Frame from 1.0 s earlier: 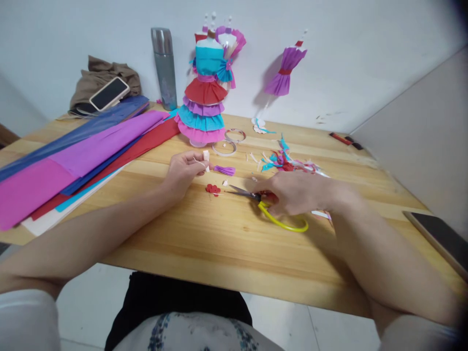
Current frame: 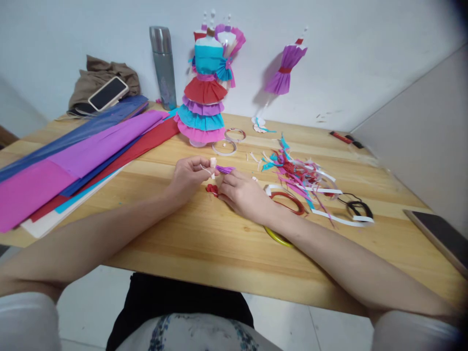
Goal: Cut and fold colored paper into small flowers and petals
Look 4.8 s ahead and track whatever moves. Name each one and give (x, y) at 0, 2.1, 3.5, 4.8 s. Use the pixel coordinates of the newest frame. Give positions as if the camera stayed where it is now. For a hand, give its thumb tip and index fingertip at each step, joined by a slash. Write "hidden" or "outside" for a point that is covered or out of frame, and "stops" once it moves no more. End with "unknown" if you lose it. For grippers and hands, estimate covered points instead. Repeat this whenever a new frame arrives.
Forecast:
pale pink folded paper piece: (213, 165) (215, 168) (223, 181) (220, 175)
left hand: (219, 171)/(214, 171) (222, 173)/(218, 176) (223, 179)/(223, 184) (230, 179)/(224, 183)
right hand: (217, 193)/(218, 198) (242, 169)/(234, 167) (230, 176)/(227, 179) (219, 188)/(224, 188)

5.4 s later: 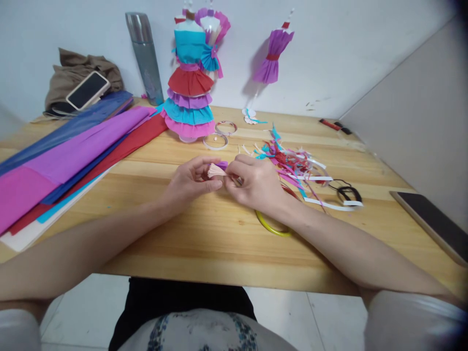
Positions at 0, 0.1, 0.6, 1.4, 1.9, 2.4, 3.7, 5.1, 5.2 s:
pale pink folded paper piece: (216, 171) (215, 173) (218, 175) (221, 179) (226, 188) (220, 175) (220, 174) (219, 183) (219, 183)
left hand: (225, 183)/(223, 163) (223, 182)/(219, 161) (215, 179)/(212, 183) (215, 177)/(212, 183) (220, 187)/(221, 194) (214, 173)/(213, 180) (212, 174)/(212, 182) (217, 184)/(217, 189) (217, 184)/(217, 189)
right hand: (227, 176)/(227, 182) (227, 176)/(227, 181) (226, 180)/(225, 183) (218, 176)/(230, 182) (217, 176)/(228, 184) (214, 176)/(227, 184) (222, 176)/(227, 181) (224, 188)/(205, 169) (224, 188)/(205, 169)

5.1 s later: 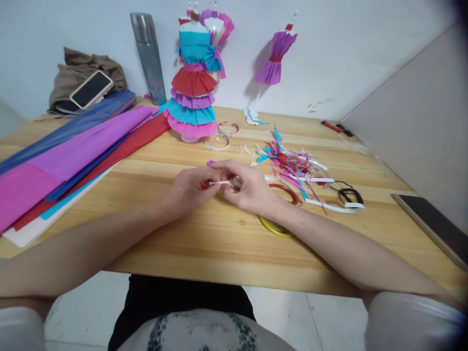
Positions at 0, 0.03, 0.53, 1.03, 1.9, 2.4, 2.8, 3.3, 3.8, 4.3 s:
pale pink folded paper piece: (221, 182) (221, 182) (220, 180) (220, 180) (223, 175) (221, 177) (214, 164) (214, 158) (217, 164) (220, 172)
purple folded paper piece: (211, 163) (211, 163) (211, 163) (211, 163) hidden hidden (220, 169) (226, 160) (216, 155) (217, 161)
left hand: (219, 183)/(219, 188) (219, 183)/(218, 189) (220, 184)/(225, 175) (216, 181)/(215, 189) (216, 175)/(216, 181) (223, 182)/(215, 185) (214, 168)/(211, 172) (214, 162)/(211, 165) (209, 165)/(214, 166) (210, 170)/(220, 170)
right hand: (226, 187)/(207, 169) (225, 187)/(207, 169) (226, 185)/(212, 158) (224, 180)/(212, 160) unknown

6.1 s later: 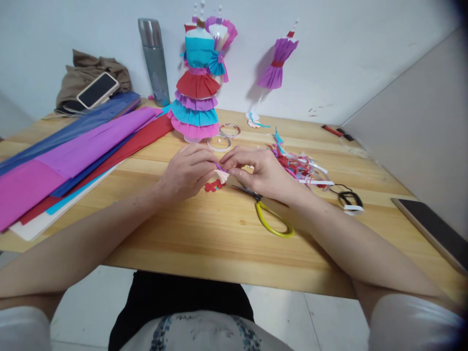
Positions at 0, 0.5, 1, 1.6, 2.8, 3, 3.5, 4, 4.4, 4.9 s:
pale pink folded paper piece: (222, 176) (221, 175) (221, 174) (219, 171) (218, 175) (217, 176) (218, 176) (217, 173) (219, 167) hidden
left hand: (217, 170)/(218, 173) (216, 168)/(215, 174) (222, 174)/(217, 178) (225, 175)/(218, 169) (224, 178)/(216, 177) (224, 177)/(219, 177) (216, 168)/(216, 177) (214, 169)/(210, 172) (208, 164)/(212, 166) (220, 175)/(223, 166)
right hand: (227, 171)/(224, 177) (214, 185)/(220, 174) (224, 176)/(225, 176) (225, 174)/(226, 175) (224, 177)/(223, 179) (224, 177)/(223, 179) (226, 176)/(224, 177) (226, 173)/(226, 174) (231, 164)/(228, 169) (226, 169)/(225, 175)

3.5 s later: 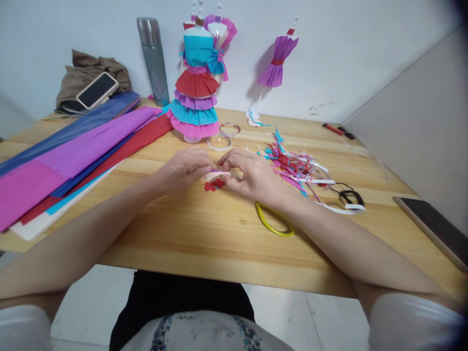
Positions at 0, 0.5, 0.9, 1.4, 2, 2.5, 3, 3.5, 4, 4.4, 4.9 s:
purple folded paper piece: (216, 171) (217, 168) (219, 160) (220, 163) (221, 166) (221, 167) (223, 167) (219, 166) (220, 163) (221, 165) (208, 176)
left hand: (215, 167)/(216, 176) (213, 168)/(210, 172) (207, 163)/(211, 165) (220, 174)/(222, 165) (211, 169)/(223, 173) (212, 170)/(221, 171) (207, 172)/(220, 177) (210, 174)/(219, 178) (211, 167)/(215, 170) (217, 169)/(212, 172) (223, 174)/(215, 180)
right hand: (226, 175)/(223, 177) (226, 172)/(226, 173) (230, 163)/(228, 168) (226, 168)/(224, 174) (226, 170)/(223, 174) (222, 169)/(224, 175) (234, 155)/(221, 157) (217, 170)/(221, 170) (218, 177)/(213, 159) (218, 177)/(218, 169) (223, 174)/(225, 177)

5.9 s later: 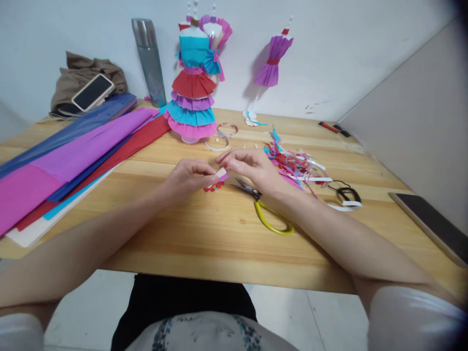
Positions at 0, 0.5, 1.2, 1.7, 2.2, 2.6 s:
purple folded paper piece: (223, 178) (226, 175) (224, 173) (226, 172) (223, 171) (221, 167)
left hand: (221, 178)/(219, 186) (226, 177)/(218, 184) (224, 176)/(223, 179) (224, 176)/(222, 178) stops
right hand: (221, 164)/(222, 175) (235, 150)/(225, 167) (219, 172)/(221, 176) (220, 170)/(223, 175) (223, 170)/(223, 172) (226, 170)/(221, 173)

